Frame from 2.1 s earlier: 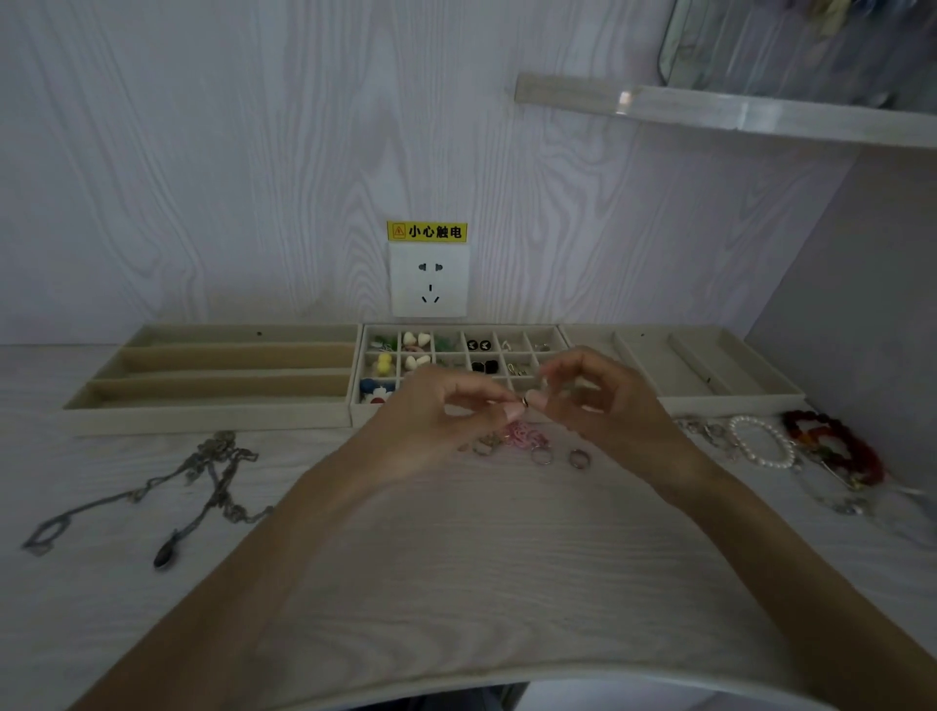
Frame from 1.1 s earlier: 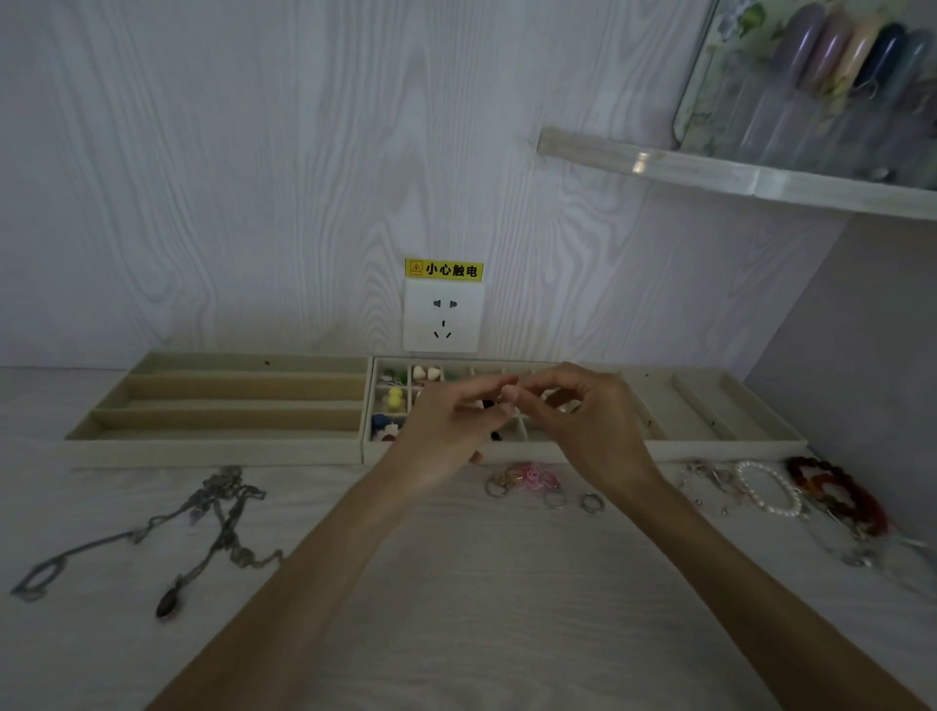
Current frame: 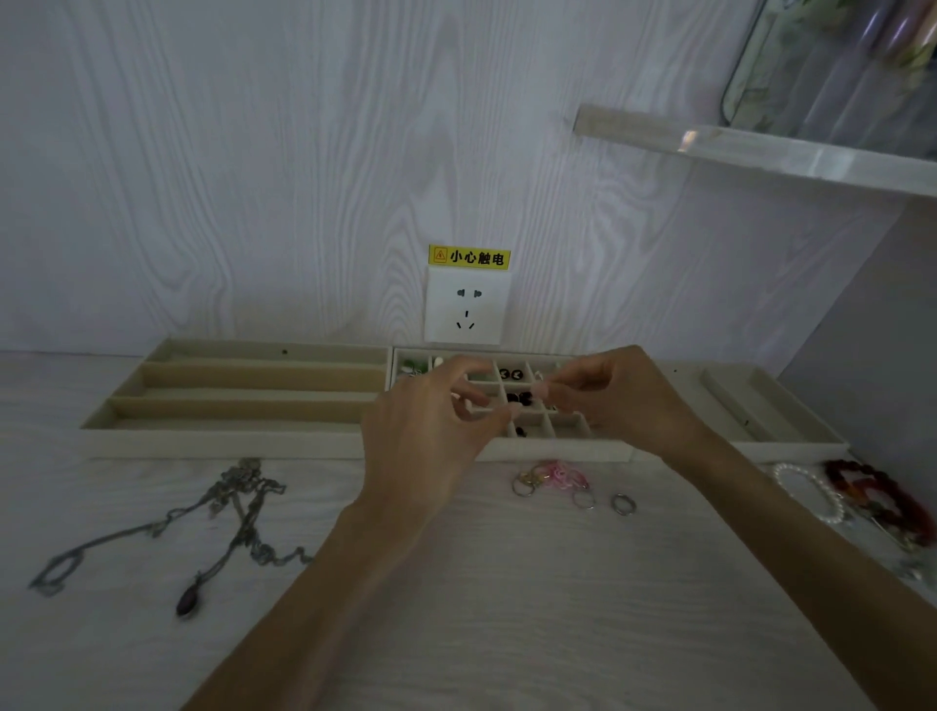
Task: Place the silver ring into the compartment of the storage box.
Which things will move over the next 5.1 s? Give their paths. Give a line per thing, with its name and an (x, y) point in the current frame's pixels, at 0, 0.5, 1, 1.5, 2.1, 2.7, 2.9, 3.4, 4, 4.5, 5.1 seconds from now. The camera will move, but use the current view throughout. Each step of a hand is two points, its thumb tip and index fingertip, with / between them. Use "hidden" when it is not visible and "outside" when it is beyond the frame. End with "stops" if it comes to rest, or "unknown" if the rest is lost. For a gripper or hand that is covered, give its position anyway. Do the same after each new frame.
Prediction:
left hand: (528, 401)/(502, 363) (499, 395)/(478, 373) (500, 401)/(488, 381) (507, 404)/(494, 386) (504, 413)/(493, 398) (470, 400)/(521, 390) (494, 404)/(536, 406) (499, 406)/(535, 407) (499, 406)/(535, 405) (499, 409)/(544, 407) (481, 384)/(517, 376)
right hand: (535, 386)/(533, 382) (527, 415)/(529, 421) (526, 417)/(527, 422) (520, 413)/(522, 414) (542, 410)/(570, 438) (596, 397)/(546, 404) (584, 414)/(532, 418) (575, 419)/(524, 415) (575, 410)/(529, 410) (571, 423)/(526, 411) (597, 398)/(572, 391)

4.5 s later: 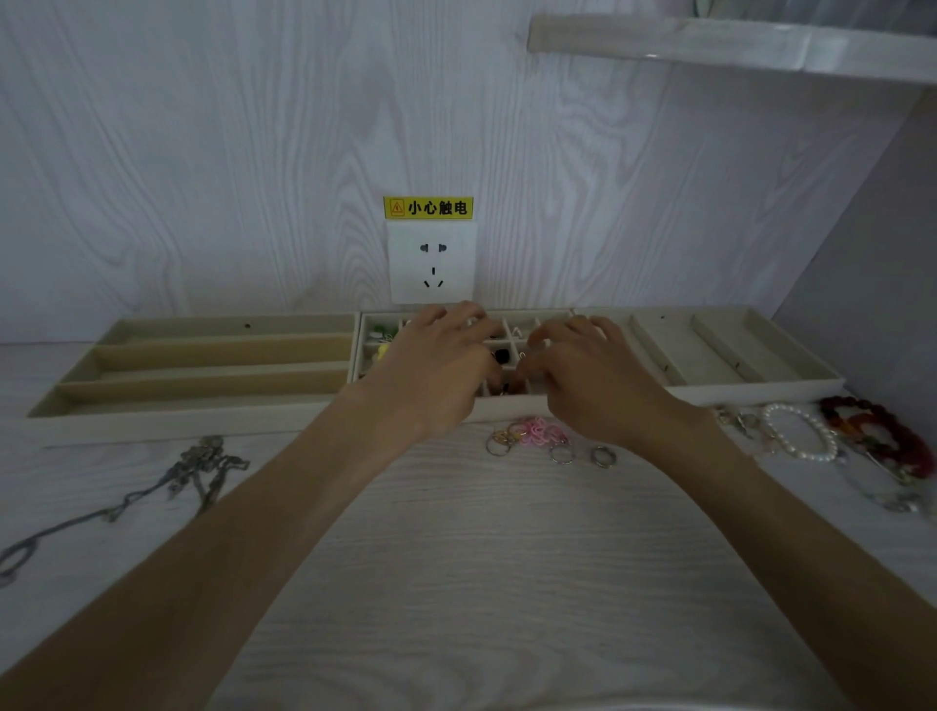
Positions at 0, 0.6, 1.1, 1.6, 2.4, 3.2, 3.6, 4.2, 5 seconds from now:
pink flower earring: (550, 434) (550, 434) (550, 434) (552, 432) (593, 403) (575, 318) (583, 307) (550, 371) (553, 386)
silver ring with gem: (498, 444) (498, 444) (498, 444) (498, 449) (475, 466) stops
left hand: (470, 367)/(520, 363) (445, 342)/(485, 331) (475, 425)/(499, 399) (502, 439)/(517, 428) (467, 428)/(493, 407) (582, 309)/(591, 302) (584, 294)/(581, 285) (560, 366)/(560, 358) (545, 365)/(532, 365)
right hand: (549, 377)/(501, 368) (570, 348)/(543, 342) (598, 452)/(585, 431) (555, 429)/(548, 415) (587, 407)/(584, 386) (594, 305)/(592, 282) (602, 288)/(597, 274) (576, 343)/(566, 348) (569, 388)/(562, 383)

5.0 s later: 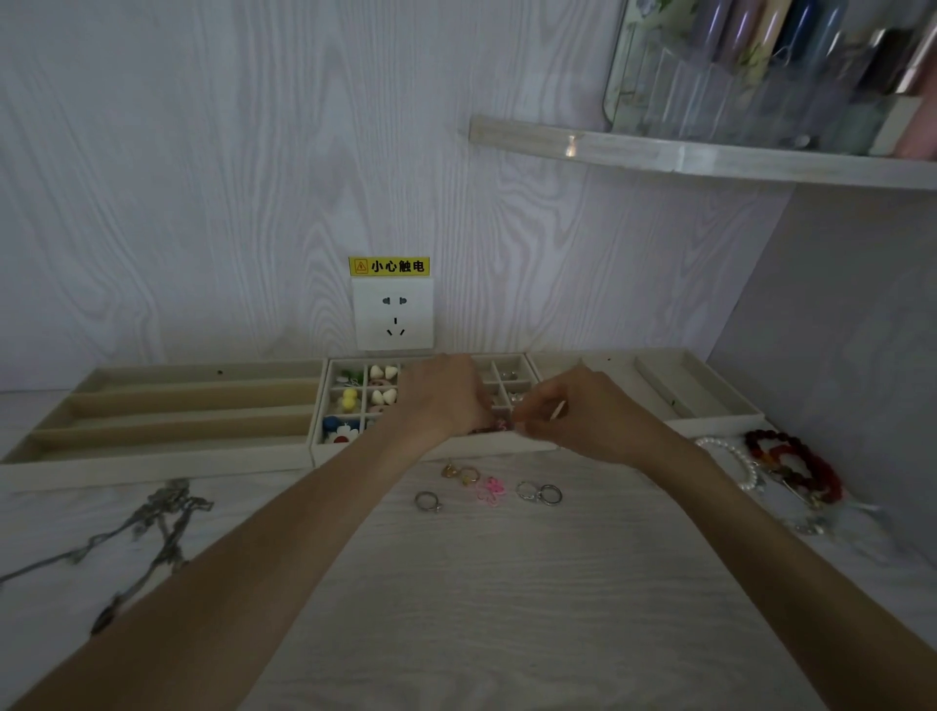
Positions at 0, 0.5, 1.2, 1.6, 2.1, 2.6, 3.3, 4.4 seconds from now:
pink flower earring: (490, 488) (493, 499) (462, 436) (489, 420) (494, 395) (497, 418) stops
left hand: (496, 405)/(485, 406) (456, 444)/(468, 442) (469, 381)/(504, 417) (493, 403)/(493, 399) (499, 387)/(496, 383) (494, 412)/(492, 411) (468, 399)/(486, 401) (491, 401)/(494, 385)
right hand: (513, 427)/(507, 422) (481, 495)/(481, 487) (490, 404)/(473, 405) (517, 390)/(500, 394) (507, 391)/(507, 372) (507, 414)/(514, 401) (500, 412)/(510, 402) (550, 416)/(521, 421)

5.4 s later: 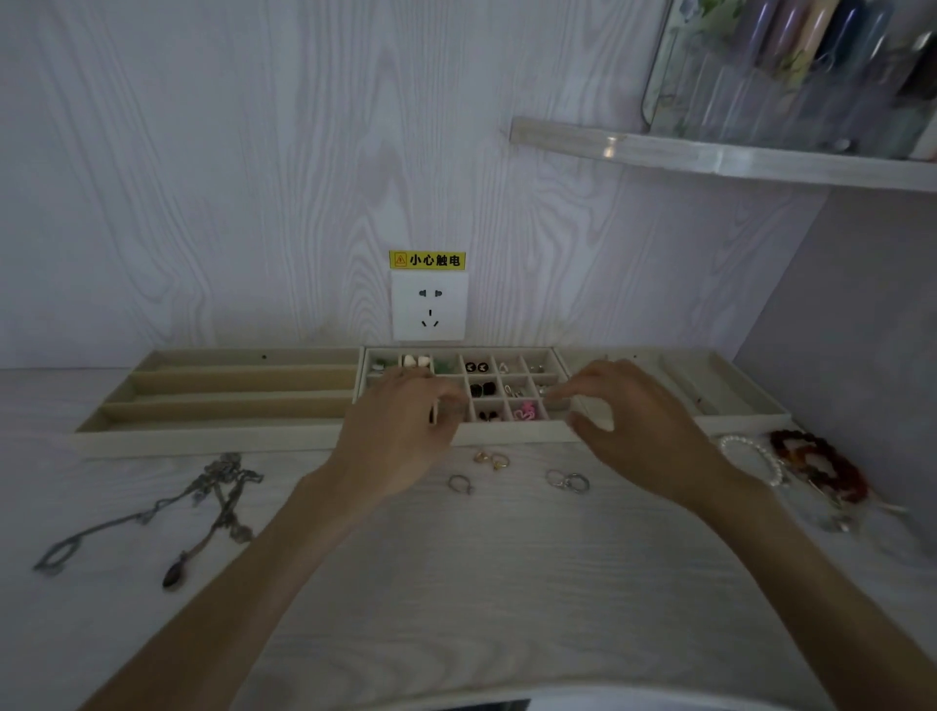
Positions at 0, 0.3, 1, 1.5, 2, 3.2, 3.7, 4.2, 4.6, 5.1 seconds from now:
small gold earring: (482, 457) (482, 457) (478, 458) (490, 408) (483, 415) (516, 361) (536, 369) stops
left hand: (455, 403)/(473, 394) (447, 466)/(464, 451) (465, 471)/(471, 470) (487, 407)/(501, 424) (486, 415)/(501, 410) (436, 428)/(447, 418) (449, 348)/(473, 339) (507, 349)/(513, 347) (507, 360)/(499, 359) (501, 356)/(493, 350)
right hand: (565, 410)/(541, 393) (490, 454)/(489, 439) (473, 444)/(475, 441) (489, 406)/(468, 417) (491, 411)/(487, 404) (510, 358)/(508, 355) (567, 345)/(529, 346) (544, 370)/(504, 358) stops

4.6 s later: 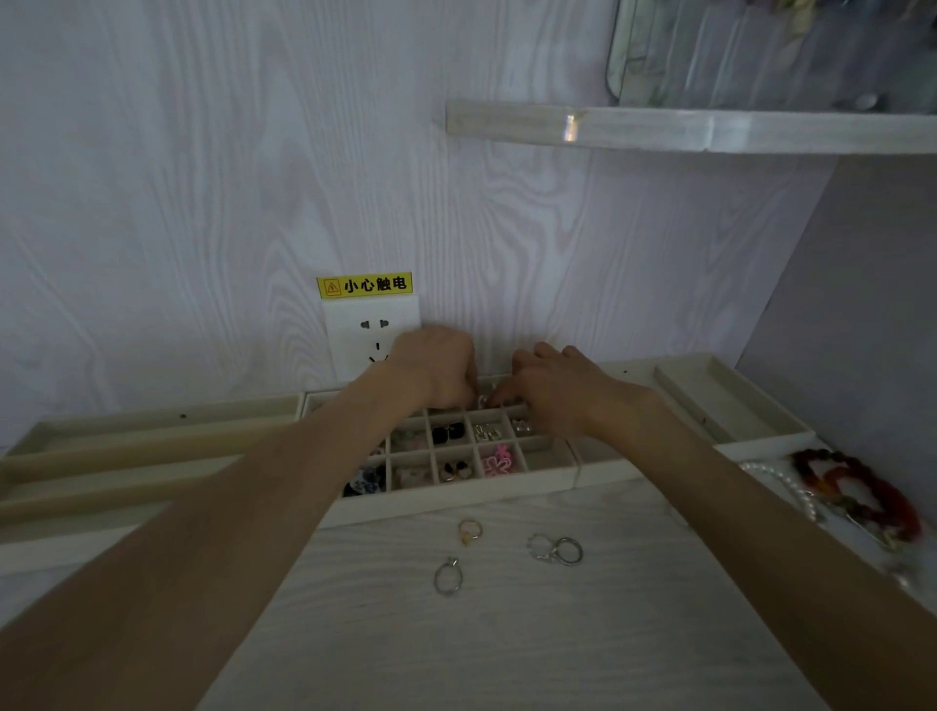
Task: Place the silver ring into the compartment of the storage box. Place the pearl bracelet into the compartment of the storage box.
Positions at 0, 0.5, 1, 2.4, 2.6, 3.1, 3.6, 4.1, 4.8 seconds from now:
thick silver ring: (567, 550) (567, 550) (567, 550) (567, 550) (567, 550) (561, 530) (553, 388) (544, 441) (543, 444)
left hand: (478, 391)/(469, 388) (471, 386)/(461, 379) (463, 389)/(479, 391) (442, 500)/(460, 502) (444, 579)/(459, 556) (470, 561)/(487, 541) (490, 408)/(504, 404) (445, 483)/(478, 489) (446, 515)/(470, 510)
right hand: (514, 401)/(473, 390) (515, 400)/(473, 389) (521, 382)/(478, 384) (546, 552)/(535, 507) (562, 557)/(545, 536) (554, 535)/(552, 513) (552, 384)/(555, 375) (546, 431)/(547, 432) (591, 462)/(565, 464)

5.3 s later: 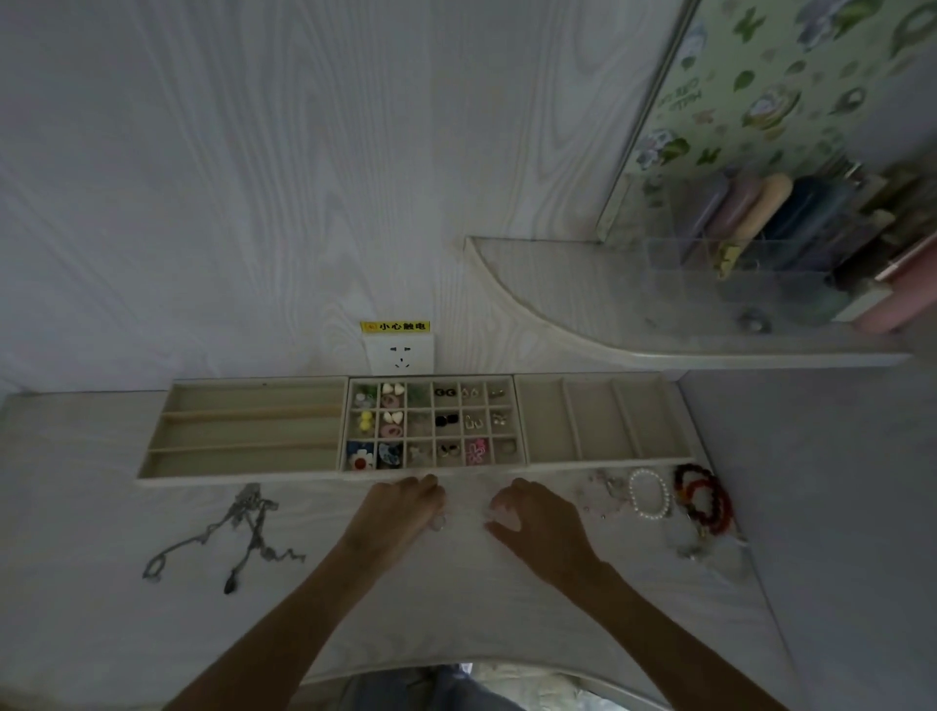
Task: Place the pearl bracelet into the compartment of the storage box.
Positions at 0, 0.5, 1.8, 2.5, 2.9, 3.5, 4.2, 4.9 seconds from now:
thin silver ring: (490, 516) hidden (506, 449) hidden hidden hidden hidden hidden
left hand: (427, 532)/(429, 520) (501, 440)/(495, 439) (411, 582)/(423, 557) (511, 438)/(508, 438) (499, 432)/(516, 421) (489, 469)/(489, 468) (491, 468)/(502, 466) (481, 474)/(488, 463)
right hand: (486, 516)/(492, 504) (537, 526)/(538, 542) (508, 441)/(517, 458) (592, 508)/(594, 506) (570, 469)/(543, 455) (555, 500)/(513, 463) (546, 498)/(516, 461) (553, 487)/(527, 465)

